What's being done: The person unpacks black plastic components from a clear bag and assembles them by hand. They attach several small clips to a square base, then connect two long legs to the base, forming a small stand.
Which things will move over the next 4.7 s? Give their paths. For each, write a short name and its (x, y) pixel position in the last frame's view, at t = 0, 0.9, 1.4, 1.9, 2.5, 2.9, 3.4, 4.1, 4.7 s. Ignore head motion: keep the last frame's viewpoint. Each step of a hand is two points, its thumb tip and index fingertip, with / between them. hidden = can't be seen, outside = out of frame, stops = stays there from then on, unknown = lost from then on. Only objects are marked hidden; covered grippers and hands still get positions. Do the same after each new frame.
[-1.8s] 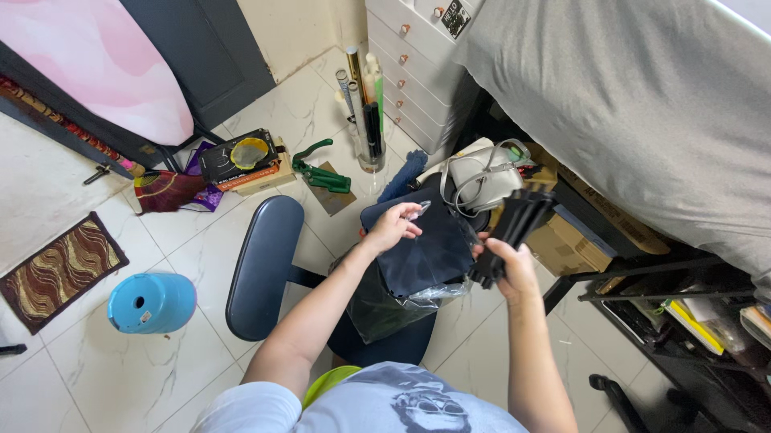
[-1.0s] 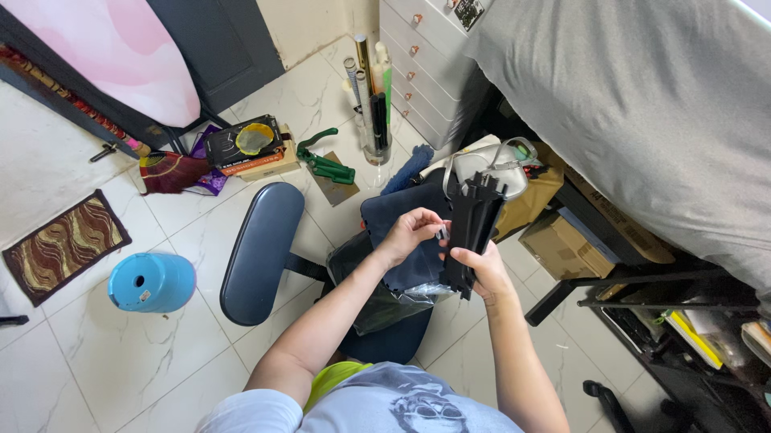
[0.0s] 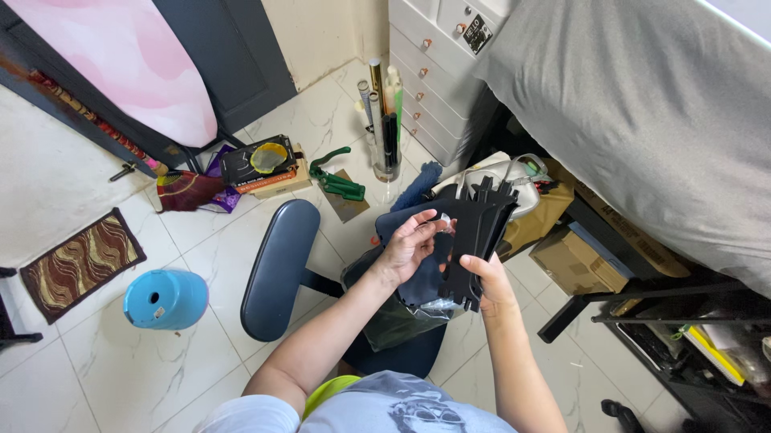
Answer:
bundle of black plastic legs: (477, 241) (461, 248) (448, 243) (448, 236) (443, 244) (440, 239) (448, 235) (465, 250) (435, 247)
small clear plastic wrap strip: (446, 225) (430, 249) (425, 231) (420, 213) (422, 218) hidden hidden hidden (407, 218)
left hand: (431, 223)/(434, 212) (425, 243)/(429, 208) (421, 244)/(413, 202) (391, 209)/(393, 194) (403, 220)/(406, 193) (410, 233)/(406, 193) (390, 214)/(389, 194) (394, 223)/(398, 222) (396, 213)/(409, 205)
right hand: (463, 259)/(456, 227) (454, 264)/(441, 235) (439, 257)/(435, 232) (432, 257)/(432, 221) (433, 267)/(425, 226) (431, 256)/(426, 222) (431, 253)/(431, 221) (455, 274)/(453, 252) (424, 270)/(447, 246)

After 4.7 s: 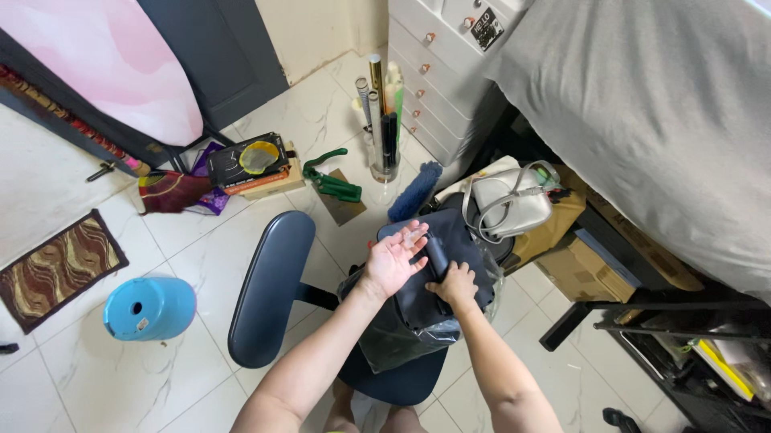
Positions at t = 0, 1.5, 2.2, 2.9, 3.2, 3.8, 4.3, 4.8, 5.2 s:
bundle of black plastic legs: (438, 262) (437, 316) stops
black square plastic base: (438, 269) (438, 269) (438, 269) (438, 269) (438, 269) (410, 262) (353, 220) (390, 242) (407, 242)
black plastic leg: hidden hidden hidden hidden hidden (445, 272) (438, 271) (460, 285) (492, 268)
small clear plastic wrap strip: (411, 238) (397, 247) (347, 233) hidden hidden hidden hidden hidden hidden
left hand: (399, 233)/(413, 224) (398, 244)/(398, 238) (341, 236)/(339, 227) (348, 277)/(349, 268) (371, 277)/(370, 266) (385, 267)/(384, 259) (300, 230)/(311, 224) (336, 242)/(354, 240) (343, 235)/(349, 230)
right hand: (427, 286)/(452, 260) (402, 249)/(400, 246) (350, 236)/(360, 243) (330, 236)/(330, 220) (403, 253)/(415, 234) (430, 291)/(450, 286) (423, 289)/(445, 285) (448, 292)/(454, 289) (478, 285)/(478, 284)

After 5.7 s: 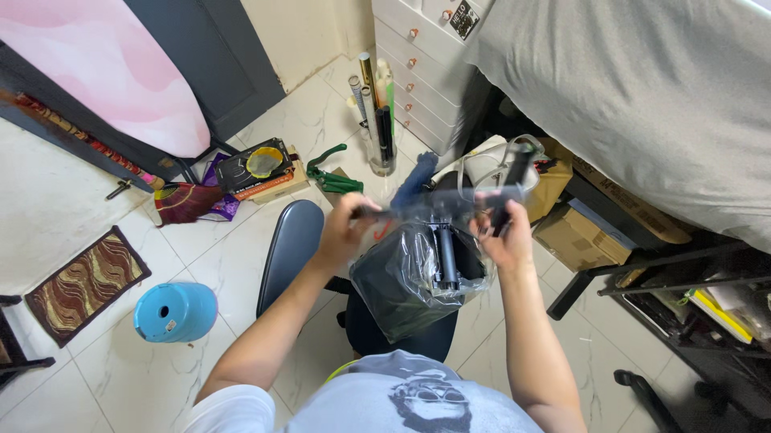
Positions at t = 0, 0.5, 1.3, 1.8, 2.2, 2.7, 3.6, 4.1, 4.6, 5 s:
black square plastic base: (436, 209) (443, 210) (443, 181) (448, 165) (396, 159) (409, 176) (387, 177) (381, 180) (382, 183) (382, 196)
black plastic leg: (511, 188) (550, 168) (551, 191) (533, 191) (497, 184) (463, 173) (422, 202) (482, 165) (473, 169) (461, 180)
left hand: (366, 214)/(366, 199) (382, 237)/(381, 239) (359, 189)/(368, 169) (381, 198)/(377, 174) (367, 190)/(366, 160) (398, 204)/(399, 189) (364, 186)/(361, 167) (330, 194)/(326, 177) (327, 206)/(324, 190) (319, 209)/(315, 194)
right hand: (511, 196)/(496, 203) (525, 199)/(518, 179) (514, 220)/(519, 197) (496, 215)/(508, 201) (480, 214)/(482, 204) (419, 195)/(435, 180) (431, 224)/(442, 187) (473, 190)/(495, 160) (465, 195)/(491, 166) (453, 211)/(482, 186)

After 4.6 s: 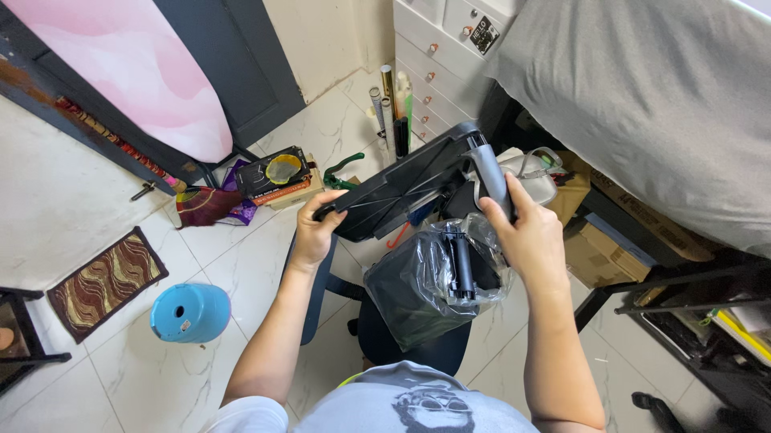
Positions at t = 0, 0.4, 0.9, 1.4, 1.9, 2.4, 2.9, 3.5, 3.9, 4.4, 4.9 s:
black square plastic base: (404, 186) (400, 201) (408, 195) (418, 193) (434, 213) (440, 244) (443, 266) (443, 268) (444, 269) (444, 268) (438, 265)
black plastic leg: (490, 178) (478, 188) (538, 167) (538, 174) (499, 135) (465, 152) (525, 137) (486, 136) (482, 133) (472, 136) (461, 151)
left hand: (346, 211)/(344, 196) (337, 215)/(333, 199) (327, 202)/(330, 184) (337, 201)/(341, 185) (363, 208)/(369, 192) (395, 197)/(405, 172) (423, 200)/(427, 166) (425, 201)/(431, 166) (423, 202)/(431, 168) (425, 202)/(433, 167) (418, 198)/(416, 169)
right hand: (482, 203)/(507, 176) (469, 219)/(499, 195) (550, 173)/(530, 160) (538, 176)/(531, 159) (494, 138)/(497, 129) (461, 149)/(467, 140) (510, 138)/(519, 134) (476, 136)/(480, 134) (464, 137)/(470, 135) (459, 144)/(468, 141) (453, 159)/(460, 147)

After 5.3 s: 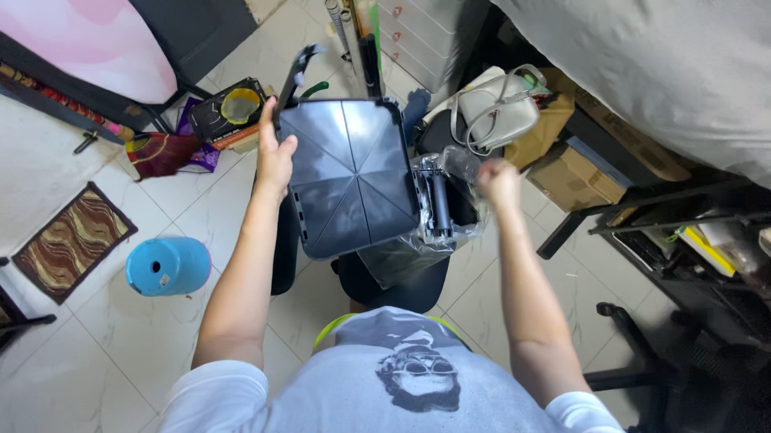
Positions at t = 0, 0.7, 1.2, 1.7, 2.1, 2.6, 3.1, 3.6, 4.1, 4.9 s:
black square plastic base: (352, 176) (357, 195) (384, 190) (405, 207) (408, 209) (417, 207) (416, 216) (425, 205) (387, 199) (390, 201)
black plastic leg: (294, 79) (283, 115) (288, 101) (317, 89) (325, 85) (321, 86) (332, 89) (305, 165) (300, 227) (303, 309)
black plastic leg: hidden (459, 186) (519, 148) (555, 83) (543, 82) (556, 71) (521, 82) (446, 147) (438, 233) (450, 252)
left hand: (295, 143)/(274, 99) (297, 167)/(275, 131) (315, 156)/(299, 119) (332, 159)/(317, 116) (332, 158)/(317, 116) (333, 160)/(319, 114) (339, 165)/(326, 123) (376, 196)/(340, 173) (431, 175)/(442, 133) (425, 190)/(431, 153)
right hand: (485, 169)/(482, 169) (452, 202)/(454, 188) (497, 164)/(496, 147) (512, 94)/(520, 89) (502, 100)/(511, 97) (503, 97)/(493, 94) (487, 113)/(474, 112) (477, 145)/(458, 111) (451, 180)/(459, 170) (445, 186)/(451, 183)

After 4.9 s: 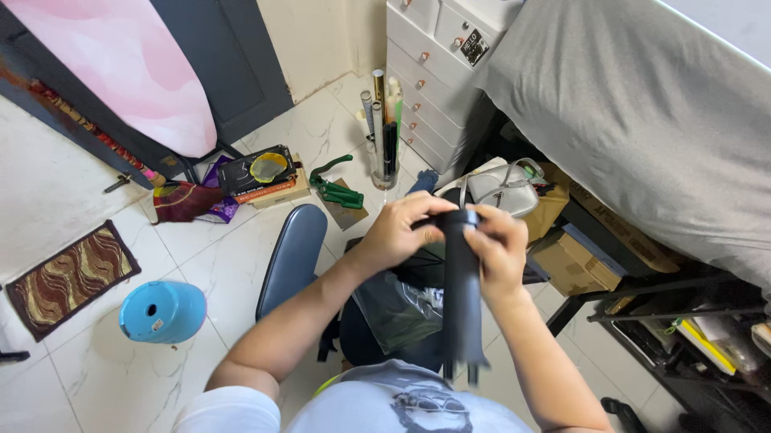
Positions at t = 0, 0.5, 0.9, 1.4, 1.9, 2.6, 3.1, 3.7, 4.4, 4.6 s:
black square plastic base: (416, 247) (418, 234) (422, 230) (420, 229) (419, 237) (418, 238) (419, 245) (450, 242) (443, 275) (440, 272)
black plastic leg: (330, 331) (346, 237) (336, 232) (336, 235) (334, 293) (334, 241) (394, 273) (479, 318) (528, 369) (529, 358)
black plastic leg: (463, 295) (447, 303) (449, 296) (434, 295) (437, 302) (444, 274) (501, 248) (535, 228) (528, 245) (523, 241)
left hand: (446, 240)/(453, 211) (442, 248)/(452, 221) (439, 247)/(451, 221) (427, 241)/(452, 207) (425, 247)/(441, 221) (424, 227)/(433, 202) (450, 217)/(455, 181) (449, 229)/(446, 204) (425, 227)/(445, 239) (421, 227)/(442, 237)
right hand: (461, 241)/(468, 236) (473, 256)/(469, 217) (468, 248)/(465, 219) (458, 248)/(462, 219) (455, 250)/(454, 224) (448, 259)/(470, 214) (475, 216)/(480, 213) (520, 217)/(504, 212) (498, 233)/(481, 245) (490, 231)/(474, 243)

